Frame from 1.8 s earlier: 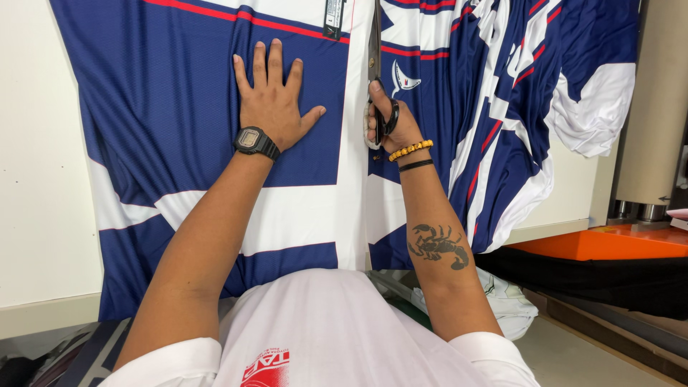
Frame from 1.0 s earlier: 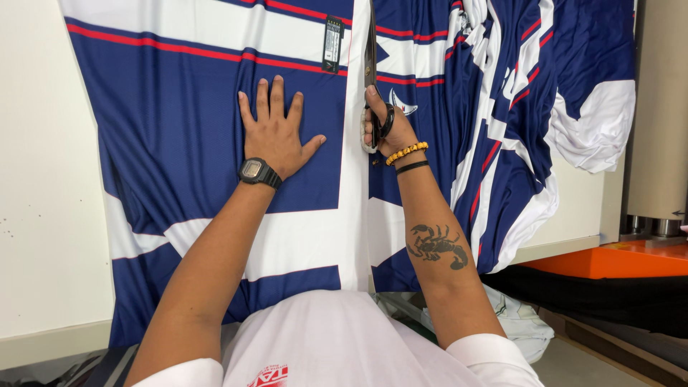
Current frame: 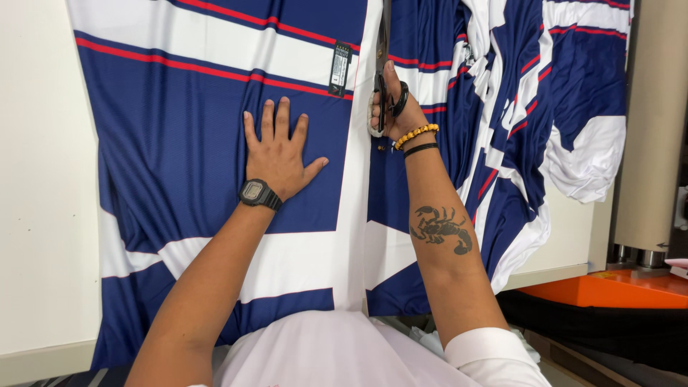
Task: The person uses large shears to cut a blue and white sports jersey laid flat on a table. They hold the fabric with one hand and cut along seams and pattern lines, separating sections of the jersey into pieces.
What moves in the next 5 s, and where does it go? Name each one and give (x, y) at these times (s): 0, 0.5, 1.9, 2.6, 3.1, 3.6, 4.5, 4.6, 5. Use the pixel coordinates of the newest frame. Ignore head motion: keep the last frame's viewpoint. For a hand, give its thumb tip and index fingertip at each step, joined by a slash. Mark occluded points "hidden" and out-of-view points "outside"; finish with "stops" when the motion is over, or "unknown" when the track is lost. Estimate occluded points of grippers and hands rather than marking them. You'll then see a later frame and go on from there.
large black shears: (382, 65) (383, 56) (390, 5) outside outside outside (432, 129) (438, 185) (474, 273)
blue and white jersey panel with black label: (220, 108) (220, 108) (220, 108) (220, 108) (220, 108) (220, 108) (220, 108) (245, 106) (305, 136)
blue and white jersey fabric with numbers: (498, 140) (498, 140) (498, 140) (498, 140) (498, 140) (498, 140) (498, 140) (548, 135) (573, 110)
left hand: (325, 160)/(304, 115) (324, 159)/(303, 115) (327, 157)/(305, 113) (328, 158)/(306, 113) (327, 159)/(304, 115) (327, 163)/(303, 119) (326, 156)/(299, 116) (329, 174)/(304, 135) (355, 270)/(339, 227)
right hand: (391, 60)/(377, 98) (393, 50)/(379, 90) outside/(386, 37) outside/(386, 18) outside/(386, 10) outside/(387, 3) (422, 163)/(454, 144) (434, 213)/(459, 195) (459, 310)/(464, 299)

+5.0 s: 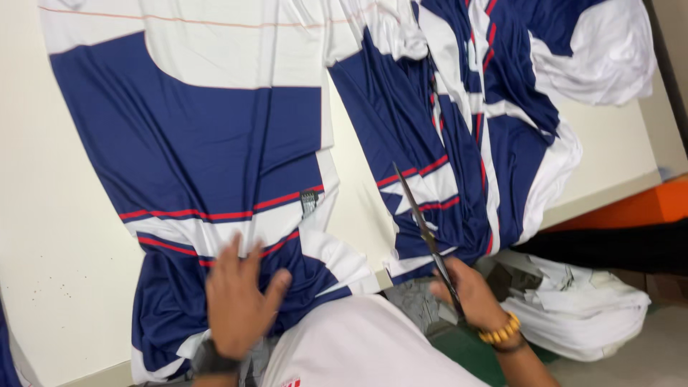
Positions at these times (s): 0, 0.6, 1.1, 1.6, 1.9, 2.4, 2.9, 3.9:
large black shears: (431, 245) (387, 130) (360, 92) (348, 63) (340, 47) (330, 42) (324, 35) (345, 211)
blue and white jersey panel with black label: (220, 188) (255, 192) (262, 195) (267, 201) (267, 201) (267, 201) (271, 209) (256, 246)
left hand: (281, 276)/(253, 244) (247, 204)/(204, 185) (251, 205)/(206, 192) (260, 208)/(215, 196) (263, 209)/(219, 198) (262, 209)/(217, 201) (269, 219)/(225, 209) (263, 305)/(219, 309)
right hand: (428, 287)/(437, 275) (392, 139)/(392, 164) (368, 87)/(369, 120) (355, 51)/(358, 88) (347, 34)/(352, 74) (337, 25)/(345, 63) (328, 26)/(338, 51) (340, 231)/(345, 217)

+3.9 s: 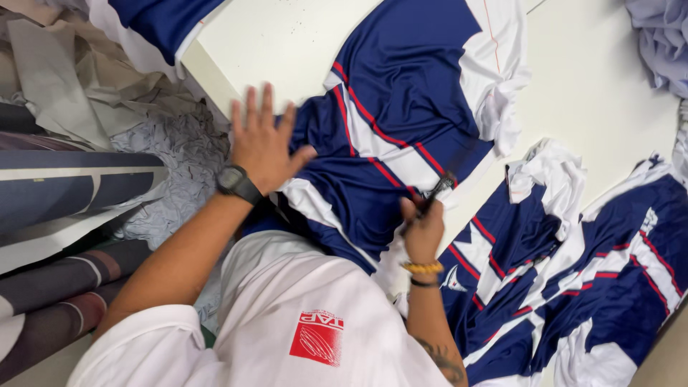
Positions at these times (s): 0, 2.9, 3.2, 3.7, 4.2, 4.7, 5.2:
large black shears: (433, 196) (438, 360) outside (385, 373) outside outside outside
blue and white jersey fabric with numbers: (559, 279) (559, 279) (559, 279) (459, 271) (424, 329) (473, 287) (527, 338)
left hand: (319, 152)/(296, 108) (493, 91)/(507, 66) (486, 218)/(497, 203) (468, 184)/(494, 159) (403, 294)/(408, 270) (405, 315)/(421, 295) (482, 306)/(550, 289)
right hand: (411, 199)/(425, 198) (407, 343)/(404, 345) outside (356, 354)/(355, 360) outside outside outside

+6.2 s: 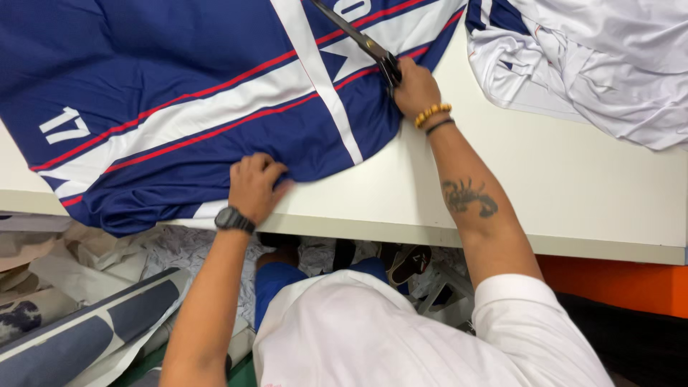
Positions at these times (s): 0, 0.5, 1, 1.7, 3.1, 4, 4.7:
large black shears: (368, 45) (347, 71) (329, 56) (446, 124) (552, 270) (441, 368) (439, 364)
blue and white jersey fabric with numbers: (258, 91) (235, 78) (234, 68) (240, 116) (290, 164) (228, 180) (237, 175)
left hand: (284, 182)/(279, 167) (260, 181)/(240, 166) (197, 174)/(202, 170) (363, 246)/(348, 233) (281, 184)/(276, 163) (309, 186)/(306, 168) (320, 193)/(317, 175)
right hand: (390, 77)/(399, 64) (373, 100)/(383, 87) (369, 75)/(369, 67) (436, 171)/(452, 161) (501, 266)/(523, 277) (412, 364)/(418, 378) (412, 364)/(420, 379)

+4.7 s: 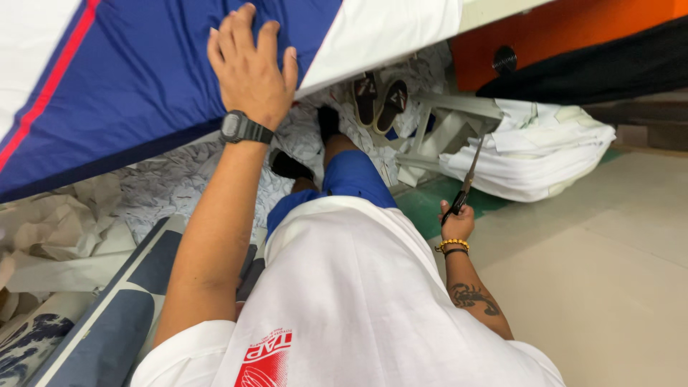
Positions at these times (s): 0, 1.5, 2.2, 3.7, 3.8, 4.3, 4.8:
large black shears: (467, 185) (561, 35) (554, 49) (468, 126) (462, 127) (450, 130) (437, 128)
blue and white jersey fabric with numbers: (172, 65) (194, 5) (218, 17) (270, 58) (270, 60) (272, 61) (271, 66)
left hand: (286, 51)/(271, 27) outside (508, 57)/(510, 8) (393, 110)/(399, 123) (394, 111)/(400, 124) stops
right hand: (443, 198)/(454, 206) (541, 101)/(518, 83) (538, 111)/(512, 92) (491, 158)/(478, 144) (486, 158)/(473, 145) (474, 165)/(469, 152) (458, 168)/(466, 155)

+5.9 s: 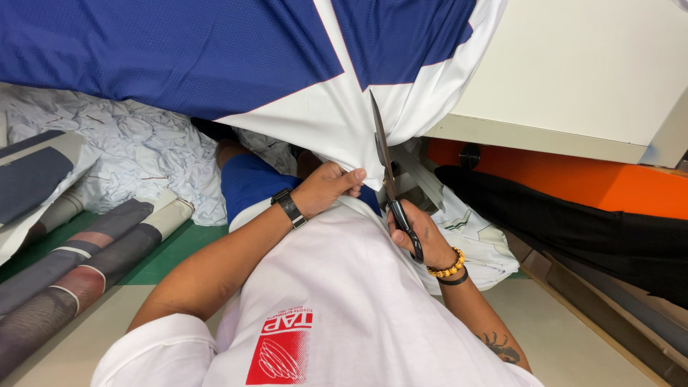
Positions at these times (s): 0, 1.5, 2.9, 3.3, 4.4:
large black shears: (389, 181) (396, 177) (403, 176) stops
blue and white jersey fabric with numbers: (274, 54) (248, 4) outside stops
left hand: (364, 172)/(362, 191) (312, 82)/(264, 8) (320, 51)/outside (314, 74)/(270, 16) (251, 29)/outside
right hand: (392, 236)/(391, 223) (403, 232)/(403, 226) (411, 224)/(407, 221) stops

